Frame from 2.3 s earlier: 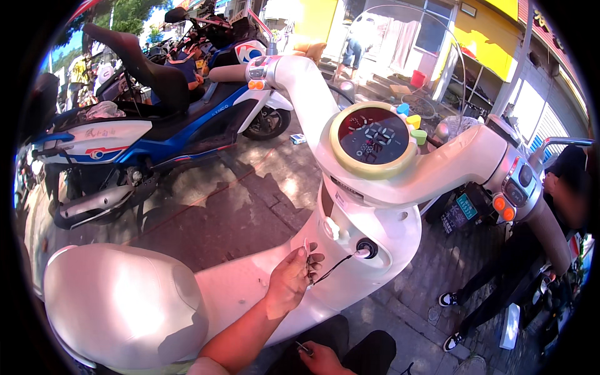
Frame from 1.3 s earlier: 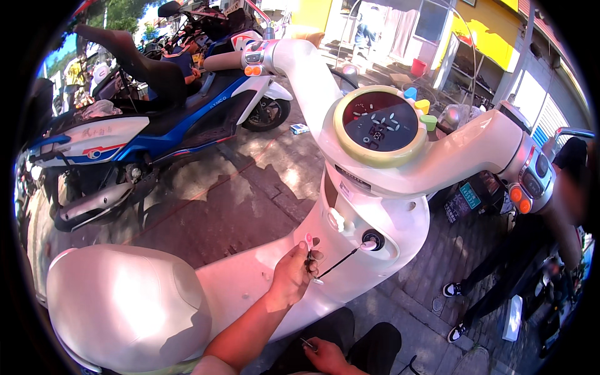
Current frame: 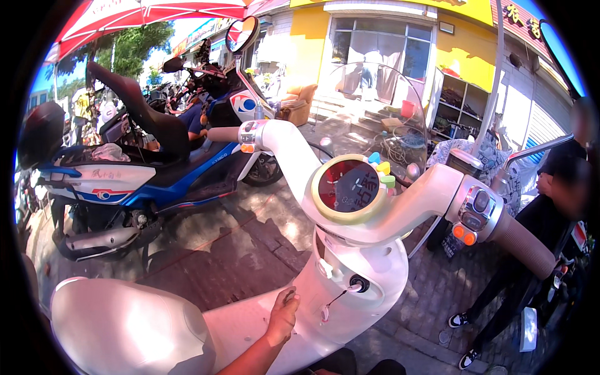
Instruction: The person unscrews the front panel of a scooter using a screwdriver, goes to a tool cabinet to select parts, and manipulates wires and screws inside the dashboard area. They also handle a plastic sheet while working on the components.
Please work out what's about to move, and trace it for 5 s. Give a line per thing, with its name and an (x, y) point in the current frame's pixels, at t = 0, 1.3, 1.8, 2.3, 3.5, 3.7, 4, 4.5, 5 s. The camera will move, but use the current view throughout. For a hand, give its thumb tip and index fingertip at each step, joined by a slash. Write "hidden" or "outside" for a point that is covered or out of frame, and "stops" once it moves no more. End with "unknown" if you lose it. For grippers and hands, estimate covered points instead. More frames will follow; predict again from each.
scooter key with cord and white fob: (336, 300) (336, 300) (336, 300) (338, 303) (342, 295) (346, 293) (348, 292) stops
left hand: (297, 296)/(295, 288) (530, 251)/(531, 242) (428, 323)/(434, 302) (343, 320)/(342, 323) (338, 295)/(333, 283) (350, 296)/(343, 283) (358, 295)/(349, 285) (362, 291)/(354, 279) (358, 291)/(350, 279)

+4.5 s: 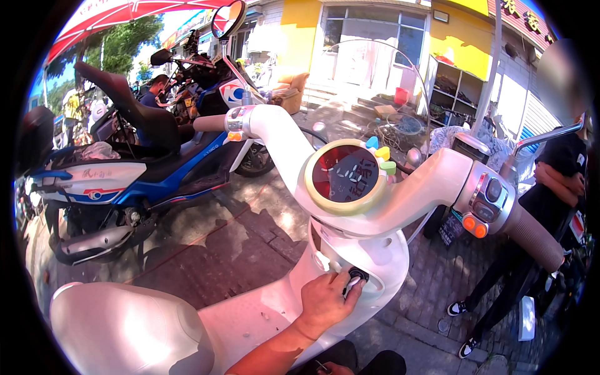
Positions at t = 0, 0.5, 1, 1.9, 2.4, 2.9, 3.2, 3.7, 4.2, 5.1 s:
yellow-handled screwdriver: (322, 367) (323, 369) (330, 367) (372, 363) (360, 368) (360, 366) (360, 362) (358, 362) stops
scooter key with cord and white fob: (351, 285) (349, 283) (346, 281) (349, 299) stops
left hand: (361, 284)/(352, 271) (357, 284)/(348, 271) (354, 282)/(346, 275) (428, 301)/(442, 274) (523, 257)/(551, 218) (527, 246)/(555, 202) (531, 246)/(555, 199) (523, 242)/(546, 198) (520, 237)/(543, 191) (506, 227)/(535, 183)
right hand: (320, 372)/(323, 370) (319, 372)/(323, 371) (328, 372)/(329, 370) (367, 358)/(365, 362) (357, 371)/(358, 370) (358, 369)/(358, 368) (357, 367)/(357, 366) stops

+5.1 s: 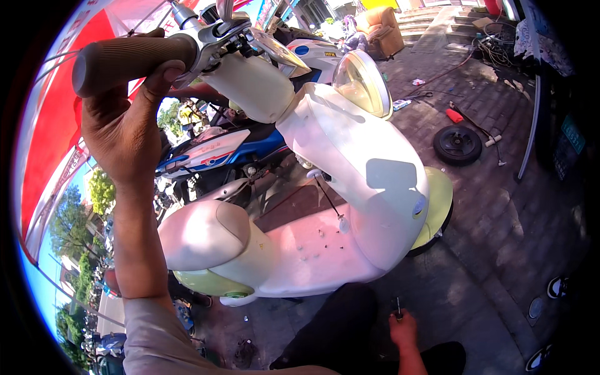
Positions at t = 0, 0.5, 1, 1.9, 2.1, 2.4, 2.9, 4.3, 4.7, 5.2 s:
yellow-handled screwdriver: (399, 313) (405, 312) (417, 308) (298, 92) (304, 88) (382, 172) (444, 280) (393, 292) stops
left hand: (160, 74)/(141, 38) (162, 93)/(129, 56) (309, 138)/(302, 104) (327, 131)/(315, 103) (326, 128)/(315, 100) (326, 130)/(313, 102) (375, 253)/(378, 248) (385, 278)/(389, 278) stops
right hand: (393, 315)/(397, 315) (399, 315)/(403, 315) (409, 315)/(415, 312) (307, 100)/(304, 84) (310, 98)/(315, 84) (387, 191)/(392, 161) (440, 286)/(441, 281) (392, 293)/(396, 288) stops

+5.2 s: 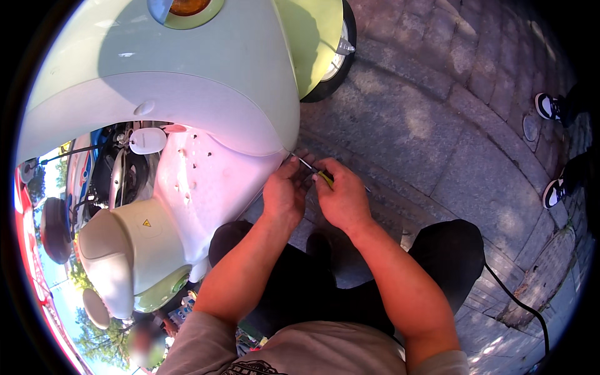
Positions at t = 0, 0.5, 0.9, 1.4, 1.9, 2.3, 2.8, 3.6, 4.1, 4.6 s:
yellow-handled screwdriver: (322, 174) (314, 175) (307, 177) (312, 180) (317, 180) (330, 191) (358, 184) (346, 212) stops
translucent plastic floor mat: (204, 180) (204, 180) (204, 180) (204, 180) (204, 180) (204, 180) (187, 182) (176, 187) (181, 184) (186, 181)
left hand: (293, 158)/(300, 152) (292, 158)/(298, 151) (296, 158)/(304, 152) (300, 158)/(308, 154) (302, 156)/(309, 153) (291, 158)/(302, 163) (195, 182)/(228, 168) (206, 185)/(218, 175) (207, 188)/(221, 186) (208, 188)/(222, 186)
right hand: (319, 177)/(320, 167) (312, 180)/(314, 174) (308, 180)/(307, 177) (312, 178)/(307, 173) (316, 178)/(311, 172) (331, 195)/(339, 189) (361, 190)/(366, 183) (349, 218)/(353, 209) stops

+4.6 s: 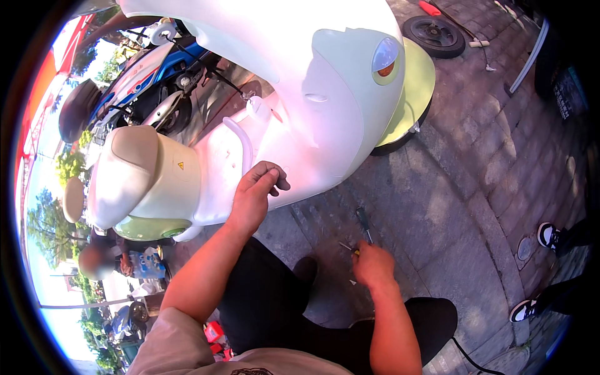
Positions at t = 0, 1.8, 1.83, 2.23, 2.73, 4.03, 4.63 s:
yellow-handled screwdriver: (355, 251) (363, 254) (362, 254) (337, 250) (327, 264) (347, 251) (347, 251)
translucent plastic floor mat: (236, 155) (249, 156) (248, 156) (246, 160) stops
small screws and white plastic caps: (246, 145) (246, 145) (246, 145) (246, 145) (246, 145) (246, 145) (232, 164)
left hand: (273, 171)/(283, 176) (317, 190)/(316, 195) (318, 191)/(317, 196) (398, 357)/(395, 343) (238, 363)/(240, 348) (239, 167)/(237, 162) (219, 164)/(225, 160)
right hand: (356, 257)/(362, 251) (369, 264)/(368, 255) (369, 263)/(368, 255) (344, 255)/(346, 250) (338, 266)/(338, 257) (255, 156)/(253, 150) (268, 147)/(272, 139)

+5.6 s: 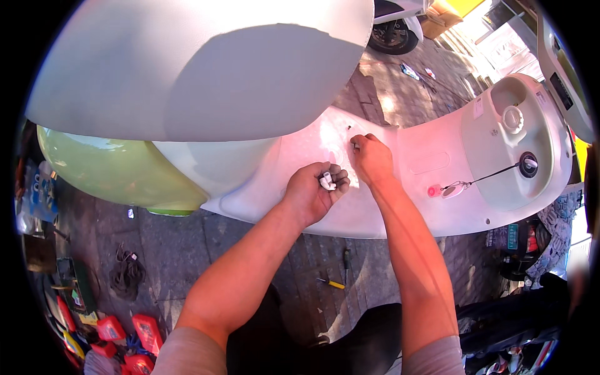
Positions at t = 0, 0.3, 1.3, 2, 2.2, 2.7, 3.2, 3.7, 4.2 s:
translucent plastic floor mat: (323, 161) (323, 161) (323, 161) (323, 161) (323, 161) (323, 161) (339, 173) (343, 173) (392, 157)
small screws and white plastic caps: (327, 181) (327, 182) (324, 178) (324, 182) (330, 188) (342, 213) (340, 224) hidden hidden
left hand: (326, 163)/(334, 168) (328, 165)/(336, 171) (320, 161)/(334, 163) (324, 165)/(335, 166) (326, 165)/(336, 172) (354, 193)/(355, 204) (356, 206)/(352, 220) (374, 273)/(354, 279) (346, 278)/(328, 278)
right hand: (357, 149)/(355, 143) (356, 150)/(357, 147) (351, 140)/(350, 139) (335, 174)/(336, 164) (343, 201)/(347, 183) (396, 239)/(405, 236) (403, 233)/(408, 233) (368, 227)/(366, 202) (412, 176)/(396, 162)

